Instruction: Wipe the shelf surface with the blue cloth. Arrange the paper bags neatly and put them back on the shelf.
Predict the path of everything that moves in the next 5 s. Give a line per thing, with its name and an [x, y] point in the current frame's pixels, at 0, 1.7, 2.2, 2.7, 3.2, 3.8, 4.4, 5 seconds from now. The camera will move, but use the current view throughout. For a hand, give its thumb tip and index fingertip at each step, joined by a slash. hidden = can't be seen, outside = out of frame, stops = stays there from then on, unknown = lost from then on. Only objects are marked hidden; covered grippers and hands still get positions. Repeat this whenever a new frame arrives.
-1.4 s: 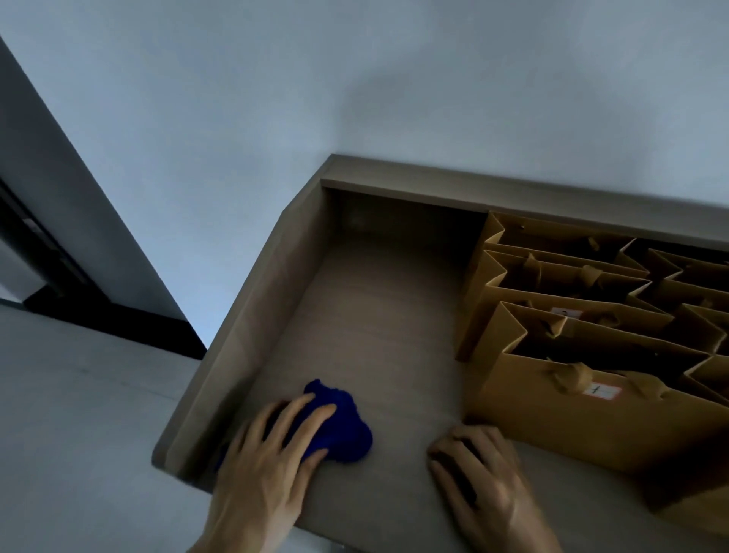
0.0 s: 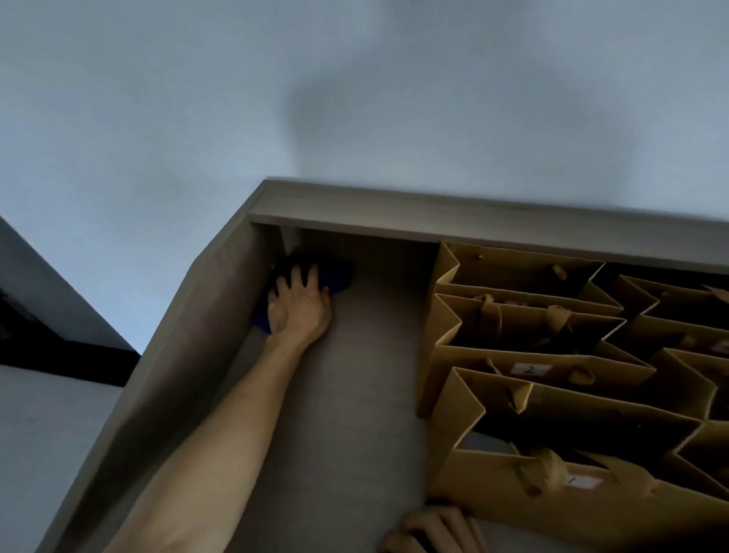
blue cloth: hidden outside [416, 427] [466, 286] [504, 182] [502, 203] stops
brown paper bag labeled 1: [575, 479] [575, 479] [575, 479] [575, 479] [575, 479] [575, 479] [568, 501] [465, 535]

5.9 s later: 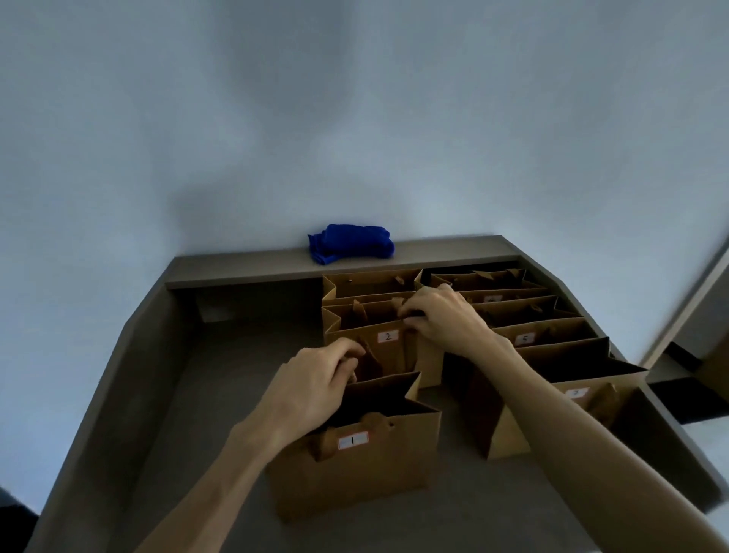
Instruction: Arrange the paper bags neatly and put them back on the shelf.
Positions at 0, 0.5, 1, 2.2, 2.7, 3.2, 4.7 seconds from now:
brown paper bag labeled 1: [355, 450] [353, 443] [353, 443] [353, 443] [315, 434] [287, 428] [199, 437]
brown paper bag labeled 2: [382, 340] [365, 350] [366, 355] [366, 355] [317, 352] [282, 350] [209, 353]
brown paper bag labeled 3: [374, 287] [374, 287] [376, 303] [343, 317] [310, 313] [283, 309] [221, 308]
right hand: [406, 318]/[398, 309] [396, 343]/[382, 342] [405, 285]/[396, 278] [388, 308]/[378, 313] unknown

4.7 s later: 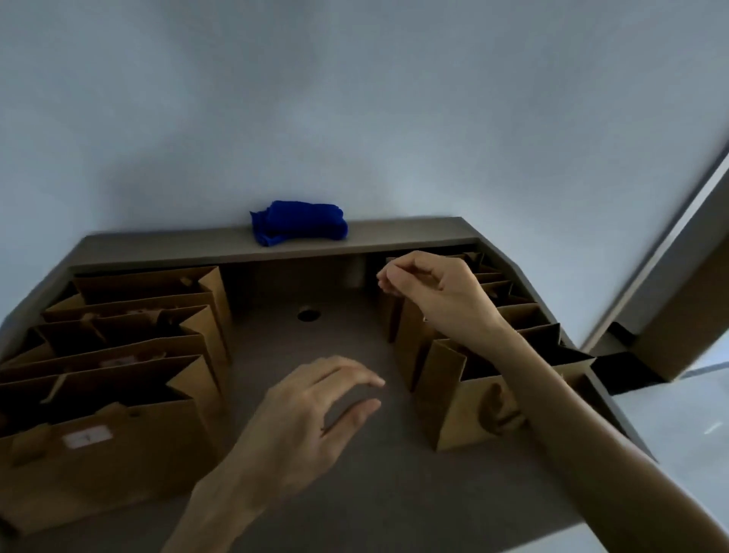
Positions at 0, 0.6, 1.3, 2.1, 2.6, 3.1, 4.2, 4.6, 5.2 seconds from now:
brown paper bag labeled 7: [501, 388] [483, 383] [444, 432] [453, 435] [460, 434] [447, 432] [304, 308] [300, 268] [300, 268]
brown paper bag labeled 5: [507, 314] [507, 314] [470, 326] [456, 327] [436, 342] [424, 270] [437, 252] [335, 326] [303, 337]
left hand: [380, 407]/[389, 380] [485, 362]/[483, 352] [425, 422]/[432, 420] [423, 425]/[429, 422] [459, 405]/[458, 386] [441, 412]/[442, 402] [288, 288]/[293, 284] [246, 259]/[256, 260] [260, 319]/[265, 310]
right hand: [392, 275]/[380, 273] [529, 278]/[518, 282] [488, 307]/[477, 300] [466, 301]/[452, 303] [445, 331]/[432, 328] [437, 230]/[425, 228] [465, 216]/[454, 207] [344, 280]/[328, 275] [306, 308]/[294, 298]

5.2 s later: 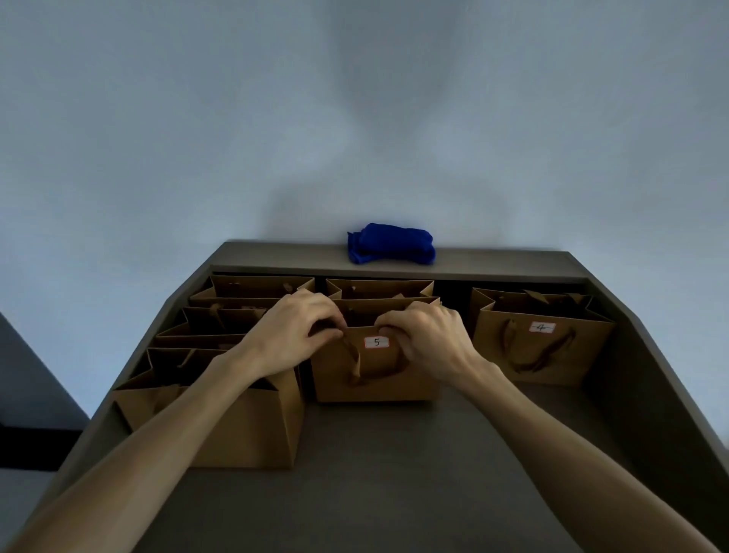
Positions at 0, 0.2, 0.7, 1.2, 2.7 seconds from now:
brown paper bag labeled 4: [538, 340] [538, 340] [542, 338] [583, 354] [385, 420]
left hand: [340, 332]/[347, 325] [349, 338]/[350, 334] [472, 311]/[477, 304] [520, 297]/[520, 297] [335, 461]/[344, 447]
right hand: [383, 329]/[373, 317] [407, 331]/[396, 321] [577, 315]/[561, 307] [599, 307]/[577, 309] [491, 336]/[475, 319]

